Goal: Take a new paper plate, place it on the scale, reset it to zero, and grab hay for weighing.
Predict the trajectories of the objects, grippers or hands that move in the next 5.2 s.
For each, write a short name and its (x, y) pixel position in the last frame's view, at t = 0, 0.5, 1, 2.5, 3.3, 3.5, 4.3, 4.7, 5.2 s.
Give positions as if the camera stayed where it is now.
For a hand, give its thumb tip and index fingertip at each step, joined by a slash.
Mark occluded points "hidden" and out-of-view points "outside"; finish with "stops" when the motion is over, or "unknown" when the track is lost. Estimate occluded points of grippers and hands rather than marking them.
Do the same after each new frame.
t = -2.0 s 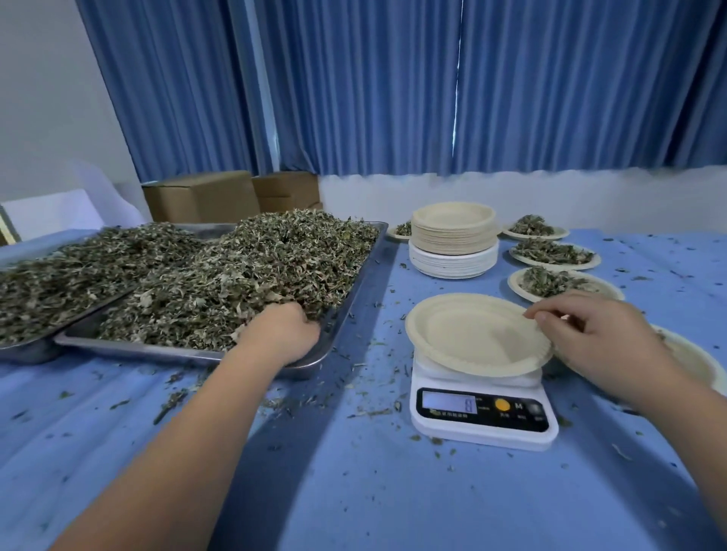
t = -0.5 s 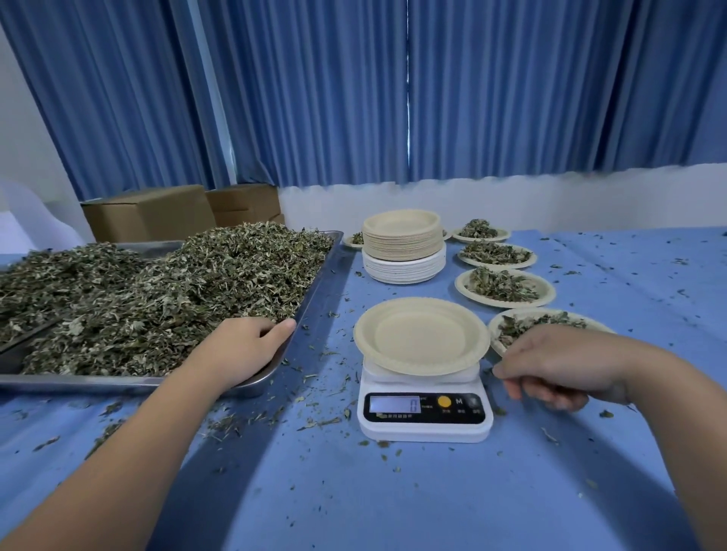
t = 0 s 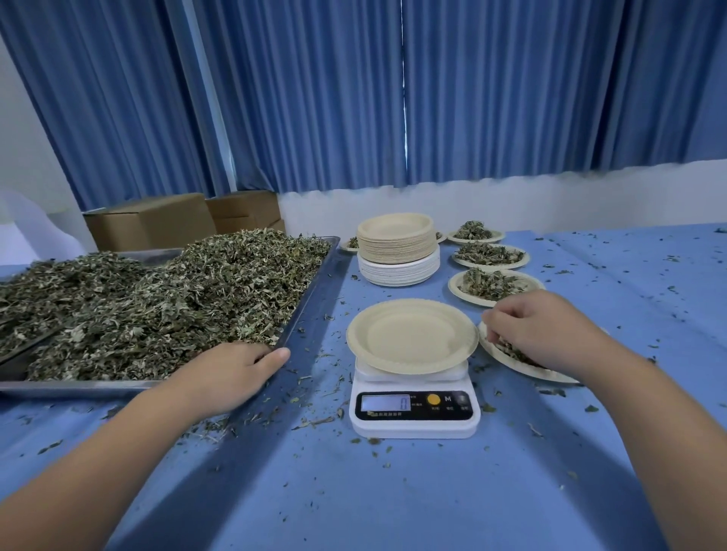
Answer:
handful of hay: hidden hidden (258, 356) (414, 334) (404, 339) stops
left hand: (287, 347)/(274, 372) (273, 340)/(255, 361) (268, 344)/(274, 353) (435, 282)/(436, 294) (283, 333)/(278, 323) (285, 322)/(287, 323) (288, 350)/(277, 361) (283, 355)/(253, 387) (273, 335)/(251, 358)

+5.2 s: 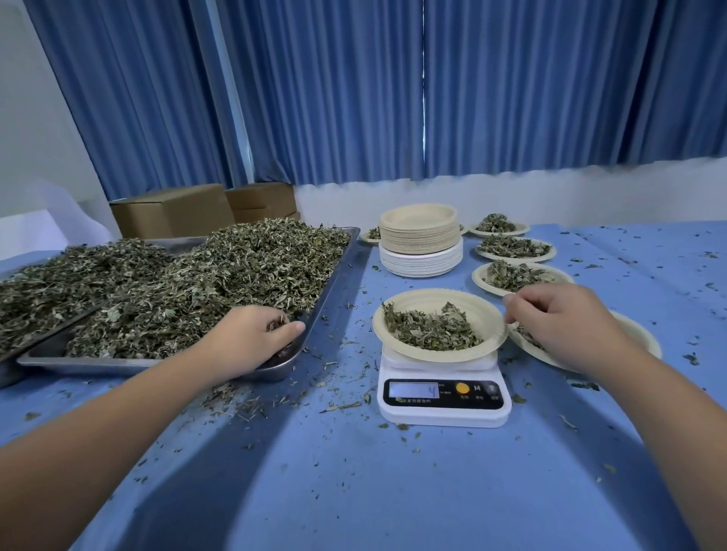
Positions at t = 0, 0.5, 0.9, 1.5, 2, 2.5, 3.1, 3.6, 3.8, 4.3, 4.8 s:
handful of hay: (281, 329) (388, 253) (440, 325) hidden hidden hidden hidden hidden hidden hidden hidden
pinch of hay: hidden hidden hidden hidden hidden hidden hidden (442, 302) (441, 296) (423, 283) (355, 262)
left hand: (301, 321)/(278, 343) (409, 232)/(390, 259) (480, 283)/(469, 270) (309, 296)/(303, 304) (309, 314)/(295, 333) (328, 311)/(317, 305) (417, 281)/(438, 273) (434, 305)/(458, 293) (439, 295)/(456, 291) (417, 270)/(435, 275) (340, 260)/(355, 249)
right hand: (508, 296)/(512, 328) (510, 293)/(512, 323) (507, 290)/(512, 321) (510, 289)/(514, 318) (511, 291)/(510, 320) (507, 299)/(504, 317) stops

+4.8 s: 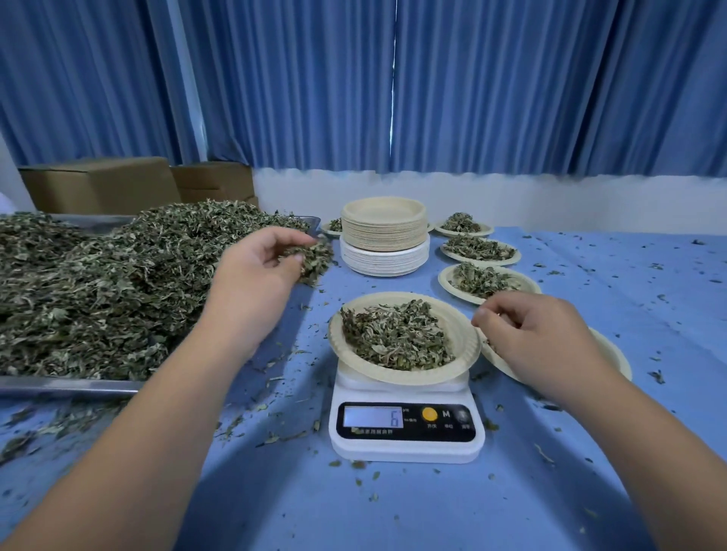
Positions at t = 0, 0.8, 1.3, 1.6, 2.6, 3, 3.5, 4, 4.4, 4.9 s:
pinch of hay: hidden hidden hidden (234, 318) (324, 262) (389, 313) hidden hidden hidden hidden
left hand: (291, 256)/(310, 243) (292, 281)/(304, 277) (210, 337)/(243, 324) (218, 318)/(232, 313) (318, 248)/(324, 272) (390, 279)/(395, 250) (259, 294)/(255, 294) (232, 329)/(256, 333) (224, 338)/(259, 335) (223, 342)/(258, 343)

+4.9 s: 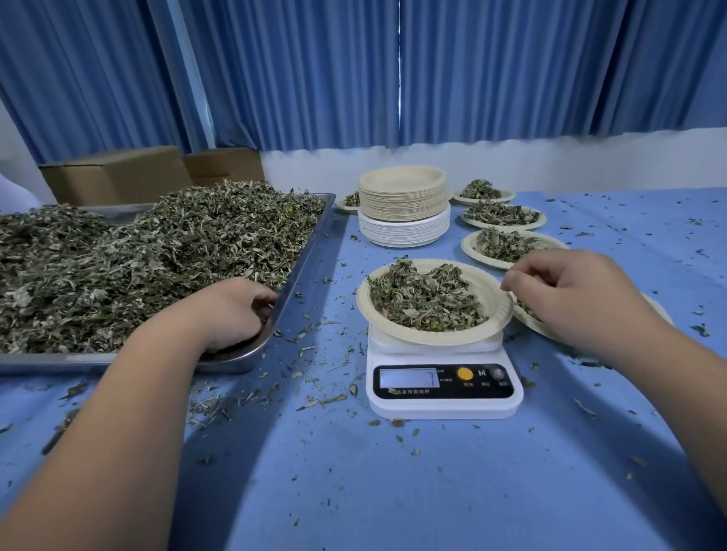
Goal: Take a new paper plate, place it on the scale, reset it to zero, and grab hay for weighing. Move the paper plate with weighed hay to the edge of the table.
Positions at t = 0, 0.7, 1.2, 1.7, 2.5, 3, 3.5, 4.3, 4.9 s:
beige paper plate: (435, 302) (433, 304) (438, 287) (488, 197) (588, 143) (567, 185) (555, 183) (554, 191) (554, 191)
left hand: (255, 315)/(288, 315) (382, 270)/(368, 254) (370, 261)/(371, 244) (431, 176)/(441, 162) (537, 120)/(540, 121) (518, 150)/(526, 146) (505, 140)/(514, 134) (396, 155)/(401, 150) (354, 233)/(366, 228)
right hand: (508, 275)/(507, 295) (502, 274)/(508, 309) (508, 272)/(499, 270) (543, 190)/(534, 186) (634, 165)/(639, 155) (583, 205)/(584, 201) (570, 196)/(568, 207) (490, 173)/(490, 169) (511, 214)/(512, 213)

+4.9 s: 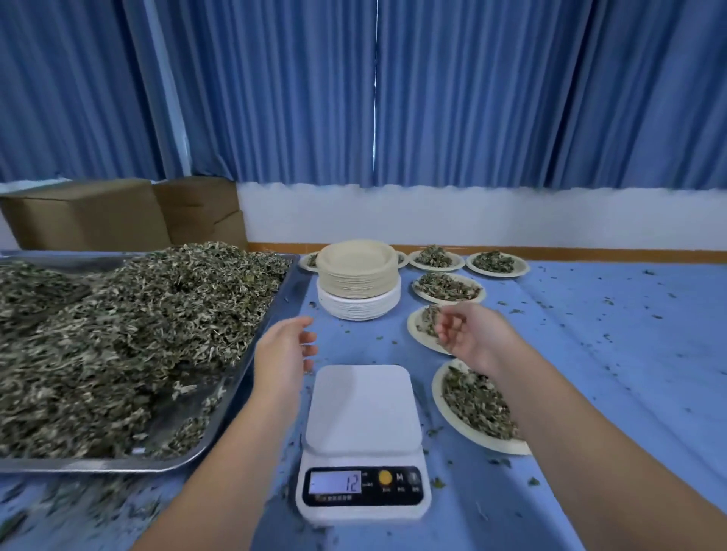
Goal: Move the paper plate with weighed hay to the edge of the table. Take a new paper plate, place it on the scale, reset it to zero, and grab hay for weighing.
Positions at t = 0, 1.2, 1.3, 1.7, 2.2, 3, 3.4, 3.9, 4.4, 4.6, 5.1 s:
beige paper plate: (357, 257) (352, 256) (352, 256) (353, 255) (352, 250) (364, 354) (366, 401) stops
left hand: (302, 327)/(312, 323) (305, 363)/(313, 363) (306, 363)/(314, 363) (306, 361)/(315, 362) (305, 361)/(314, 361) (300, 360)/(310, 359) (289, 361)/(302, 352) (283, 356)/(296, 347) (254, 305)/(259, 308) (262, 319)/(248, 319) (243, 330)/(244, 333)
right hand: (441, 314)/(440, 315) (364, 267)/(361, 274) (364, 267)/(361, 273) (365, 263)/(362, 270) (365, 253)/(369, 260) (408, 407)/(386, 403) (415, 443)/(382, 436) (437, 351)/(424, 345) (455, 353)/(443, 350) stops

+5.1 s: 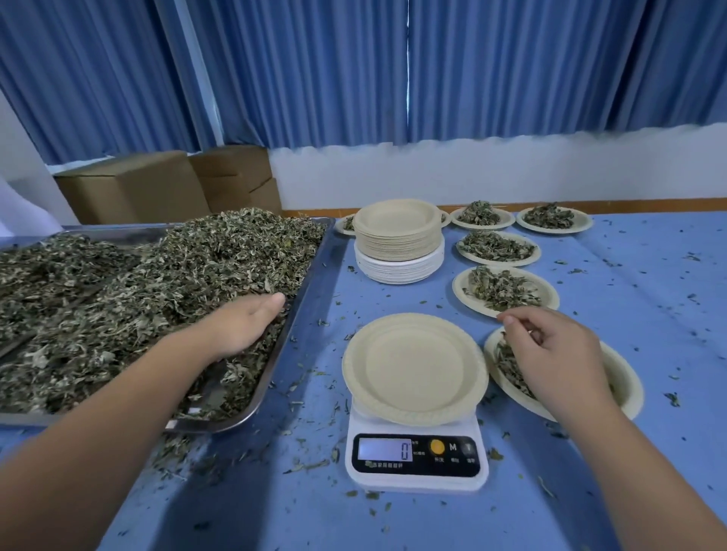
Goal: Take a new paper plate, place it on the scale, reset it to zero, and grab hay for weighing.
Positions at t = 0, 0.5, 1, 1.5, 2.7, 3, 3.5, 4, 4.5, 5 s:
handful of hay: hidden hidden hidden hidden (317, 300) (428, 317) (415, 363) stops
left hand: (283, 296)/(284, 300) (276, 305)/(290, 321) (273, 360)/(272, 372) (257, 389)/(247, 404) (328, 275)/(329, 299) (439, 295)/(427, 324) (375, 317)/(376, 310) (233, 370)/(218, 376) (246, 379)/(247, 372) (241, 354)/(245, 347)
right hand: (512, 319)/(497, 317) (508, 318)/(494, 318) (508, 319)/(494, 319) (504, 323)/(490, 324) (496, 325)/(483, 337) (494, 324)/(487, 340) (495, 323)/(484, 334) (492, 328)/(485, 349) (491, 330)/(479, 341) (488, 330)/(476, 339)

